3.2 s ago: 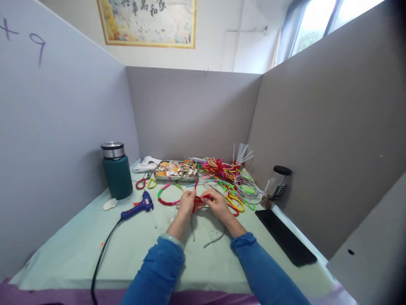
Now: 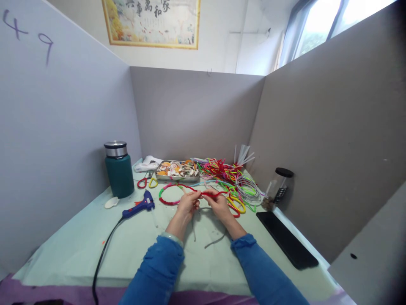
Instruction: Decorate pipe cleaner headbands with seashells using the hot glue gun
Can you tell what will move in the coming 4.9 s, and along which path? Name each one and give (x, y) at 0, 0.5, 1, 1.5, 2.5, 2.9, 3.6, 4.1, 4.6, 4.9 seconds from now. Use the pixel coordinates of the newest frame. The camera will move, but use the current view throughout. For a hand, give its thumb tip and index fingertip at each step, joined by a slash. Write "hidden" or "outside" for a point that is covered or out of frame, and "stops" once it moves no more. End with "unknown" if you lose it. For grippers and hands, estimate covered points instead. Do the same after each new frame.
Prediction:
red pipe cleaner: (200, 193) (203, 195) (205, 193) (205, 195) (211, 197) (213, 197) (209, 194) (212, 192) stops
left hand: (203, 191)/(201, 195) (205, 193)/(201, 196) (207, 195)/(207, 193) (206, 191)/(209, 198) (213, 199)/(210, 203) (209, 197)/(210, 204) (207, 197)/(206, 200) (207, 198)/(205, 201) (209, 200)/(207, 204) (209, 201)/(206, 204)
right hand: (204, 196)/(203, 194) (206, 196)/(205, 197) (208, 194)/(212, 198) (208, 193)/(208, 193) (218, 187)/(220, 191) (229, 182)/(231, 188) (213, 189)/(213, 195) (209, 195)/(207, 196) (209, 197)/(210, 199) (210, 197)/(211, 198)

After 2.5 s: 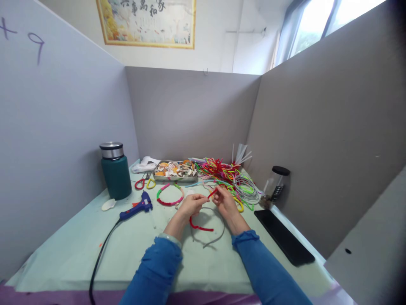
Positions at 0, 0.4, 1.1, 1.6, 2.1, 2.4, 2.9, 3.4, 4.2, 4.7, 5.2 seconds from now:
left hand: (210, 198)/(208, 202) (207, 196)/(208, 203) (205, 197)/(204, 200) (204, 197)/(203, 201) (207, 200)/(205, 203) (207, 201)/(204, 204) (209, 200)/(205, 205) (205, 197)/(205, 198) (204, 198)/(203, 200) (204, 199)/(200, 202) (203, 199)/(204, 203)
right hand: (216, 186)/(218, 190) (227, 181)/(228, 187) (211, 188)/(211, 194) (206, 194)/(205, 196) (207, 197)/(207, 198) (208, 196)/(209, 198) (207, 197)/(210, 200) (207, 194)/(210, 196) (204, 195)/(208, 199) (206, 196)/(206, 197) (204, 194)/(208, 200)

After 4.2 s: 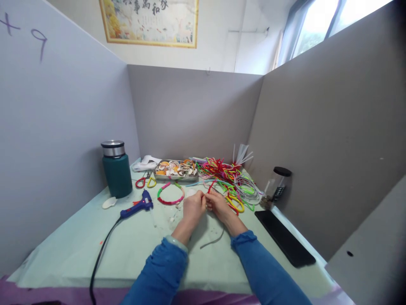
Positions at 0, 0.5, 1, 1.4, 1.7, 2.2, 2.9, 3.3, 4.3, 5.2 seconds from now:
red pipe cleaner: (209, 189) (211, 192) (211, 193) (211, 192) (212, 194) (210, 191) (205, 191) (203, 188) (202, 181) (208, 191)
left hand: (205, 198)/(204, 200) (205, 199)/(201, 201) (203, 199)/(204, 203) (205, 201)/(200, 203) (205, 203)/(200, 204) (204, 200)/(205, 204) (204, 193)/(200, 195) (200, 187)/(198, 190) (199, 188)/(197, 191) (205, 195)/(206, 200)
right hand: (205, 195)/(209, 199) (206, 196)/(207, 197) (205, 193)/(208, 200) (207, 200)/(205, 196) (208, 200)/(208, 201) (205, 195)/(211, 200) (207, 193)/(203, 191) (203, 188)/(200, 190) (204, 184)/(204, 182) (210, 186)/(213, 193)

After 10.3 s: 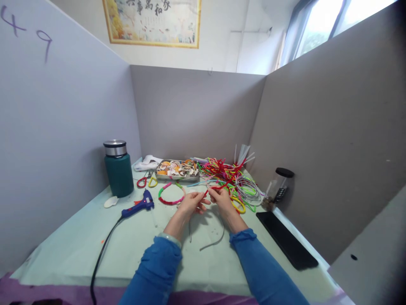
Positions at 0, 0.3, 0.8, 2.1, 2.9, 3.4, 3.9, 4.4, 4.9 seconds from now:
red pipe cleaner: (214, 189) (212, 187) (214, 189) (212, 196) (220, 208) (217, 205) (217, 207) (213, 198) (210, 203)
left hand: (207, 193)/(206, 198) (205, 194)/(204, 199) (208, 196)/(205, 200) (212, 200)/(208, 205) (213, 220)/(209, 221) (211, 216)/(210, 215) (215, 222)/(212, 219) (214, 208)/(213, 209) (198, 207)/(199, 207)
right hand: (208, 188)/(210, 193) (205, 191)/(206, 196) (207, 190)/(208, 195) (215, 185)/(215, 189) (234, 183)/(236, 187) (234, 183)/(236, 188) (225, 183)/(226, 187) (213, 189)/(211, 193) (219, 185)/(221, 193)

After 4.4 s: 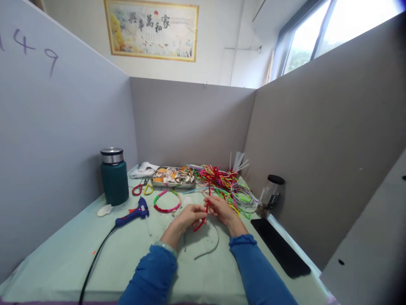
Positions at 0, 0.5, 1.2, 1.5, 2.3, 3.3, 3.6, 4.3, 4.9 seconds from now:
red pipe cleaner: (208, 205) (206, 210) (198, 210) (203, 202) (214, 206) (213, 206) (211, 202) (207, 197) (207, 197)
plain gray headband: (209, 220) (206, 219) (197, 185) (189, 188) (197, 191) (215, 222) (208, 228) (207, 232) (208, 232)
left hand: (209, 215)/(208, 216) (194, 214)/(194, 215) (181, 198)/(181, 198) (178, 197)/(178, 196) (186, 196)/(182, 193) (198, 198)/(202, 198) (200, 201)/(202, 206) (198, 200)/(199, 199) (198, 201)/(199, 200)
right hand: (208, 197)/(206, 200) (214, 192)/(216, 201) (205, 206)/(201, 202) (191, 216)/(188, 211) (215, 191)/(219, 198) (214, 191)/(209, 195) (203, 199)/(202, 197) (200, 201)/(201, 203) (200, 202)/(201, 204)

